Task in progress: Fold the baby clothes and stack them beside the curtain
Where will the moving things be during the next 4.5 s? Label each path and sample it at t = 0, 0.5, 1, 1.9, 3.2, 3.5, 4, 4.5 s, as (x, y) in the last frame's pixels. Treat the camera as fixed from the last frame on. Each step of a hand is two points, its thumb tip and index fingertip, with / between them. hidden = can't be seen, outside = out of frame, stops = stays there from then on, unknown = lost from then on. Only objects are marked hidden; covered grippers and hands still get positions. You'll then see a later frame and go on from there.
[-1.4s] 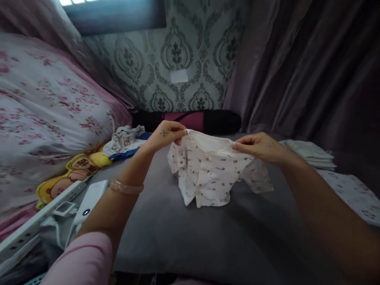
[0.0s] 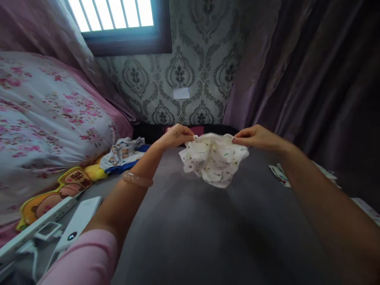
white patterned long-sleeve baby shirt: (214, 158) (214, 152) (222, 162) (215, 164) (220, 157) (222, 173) (214, 206) (211, 204)
left hand: (198, 135)/(197, 137) (200, 132)/(199, 134) (198, 131)/(198, 133) (193, 134)/(194, 135) (191, 133)/(192, 134) (190, 143)/(191, 141) (194, 164)/(193, 165) (196, 170)/(195, 172)
right hand: (233, 136)/(234, 139) (237, 130)/(236, 133) (243, 129)/(242, 131) (243, 135)/(239, 137) (250, 134)/(246, 133) (263, 148)/(260, 147) (236, 169)/(236, 170) (226, 173)/(226, 175)

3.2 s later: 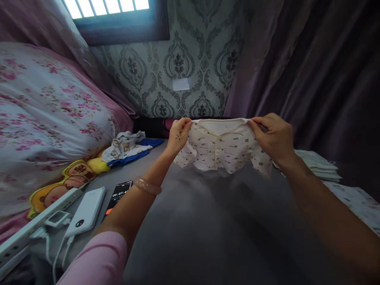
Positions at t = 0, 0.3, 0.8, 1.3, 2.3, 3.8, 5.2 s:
white patterned long-sleeve baby shirt: (220, 146) (220, 160) (214, 194) (211, 193) (215, 187) (214, 186) (209, 184)
left hand: (191, 123)/(192, 124) (190, 132)/(190, 130) (195, 154)/(193, 155) (196, 161)/(195, 163) (223, 166)/(225, 167) (208, 157)/(209, 155) (191, 157)/(186, 162)
right hand: (251, 122)/(247, 121) (264, 136)/(261, 135) (236, 159)/(236, 160) (226, 164)/(226, 166) (247, 165)/(248, 176) (259, 168)/(258, 168) (220, 162)/(218, 160)

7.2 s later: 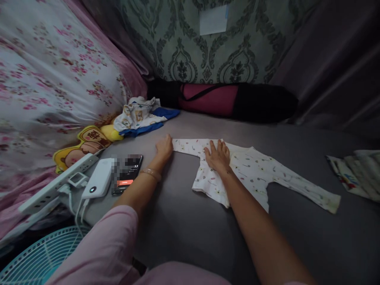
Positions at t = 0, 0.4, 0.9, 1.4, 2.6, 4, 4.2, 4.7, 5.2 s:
white patterned long-sleeve baby shirt: (235, 173) (234, 173) (235, 173) (236, 174) (229, 173) (226, 173) (224, 173) (226, 173) (227, 173)
left hand: (170, 139)/(169, 139) (171, 140)/(171, 136) (218, 146)/(214, 141) (189, 143)/(182, 137) (268, 166)/(269, 159) (283, 177)/(270, 159) unknown
right hand: (207, 149)/(212, 141) (206, 149)/(212, 141) (209, 155)/(214, 143) (207, 149)/(212, 141) (270, 176)/(275, 169) (329, 195)/(329, 199) (346, 188)/(342, 191) (346, 195)/(343, 192) (269, 166)/(272, 160)

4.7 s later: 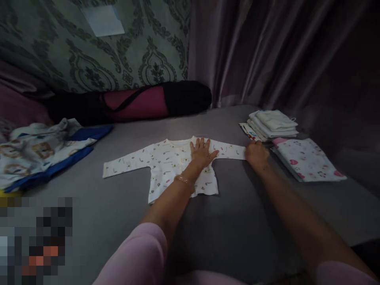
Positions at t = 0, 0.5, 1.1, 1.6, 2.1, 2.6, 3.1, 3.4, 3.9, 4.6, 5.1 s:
left hand: (218, 150)/(209, 140) (212, 151)/(208, 140) (207, 139)/(203, 136) (153, 193)/(148, 180) (152, 192)/(155, 185) (159, 174)/(154, 170) (149, 171)/(151, 169) (155, 171)/(147, 167) (162, 172)/(157, 171) (150, 177)/(152, 180) (142, 174)/(145, 187)
right hand: (251, 145)/(251, 144) (207, 146)/(209, 140) (249, 152)/(249, 146) (215, 197)/(212, 181) (214, 180)/(209, 177) (210, 166)/(210, 163) (213, 168)/(214, 164) (210, 167)/(213, 162) (209, 168)/(213, 164) (215, 175)/(213, 171) (216, 178)/(222, 185)

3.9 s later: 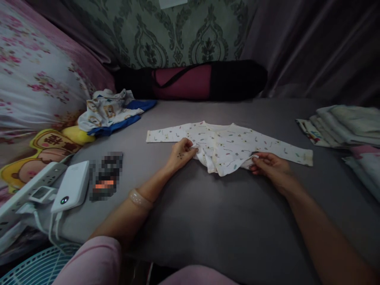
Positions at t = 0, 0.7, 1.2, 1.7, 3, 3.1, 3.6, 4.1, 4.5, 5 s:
left hand: (197, 150)/(192, 148) (190, 149)/(189, 153) (182, 145)/(181, 159) (189, 164)/(176, 169) (214, 170)/(208, 176) (213, 170)/(207, 176) (218, 178)/(218, 179) (210, 178)/(205, 183) (187, 156)/(181, 162) (180, 160)/(173, 164)
right hand: (250, 158)/(254, 156) (259, 166)/(255, 163) (258, 170)/(262, 181) (250, 173)/(264, 185) (220, 182)/(220, 176) (223, 176)/(221, 175) (222, 172)/(218, 169) (215, 180)/(208, 179) (219, 171)/(215, 157) (217, 173)/(214, 158)

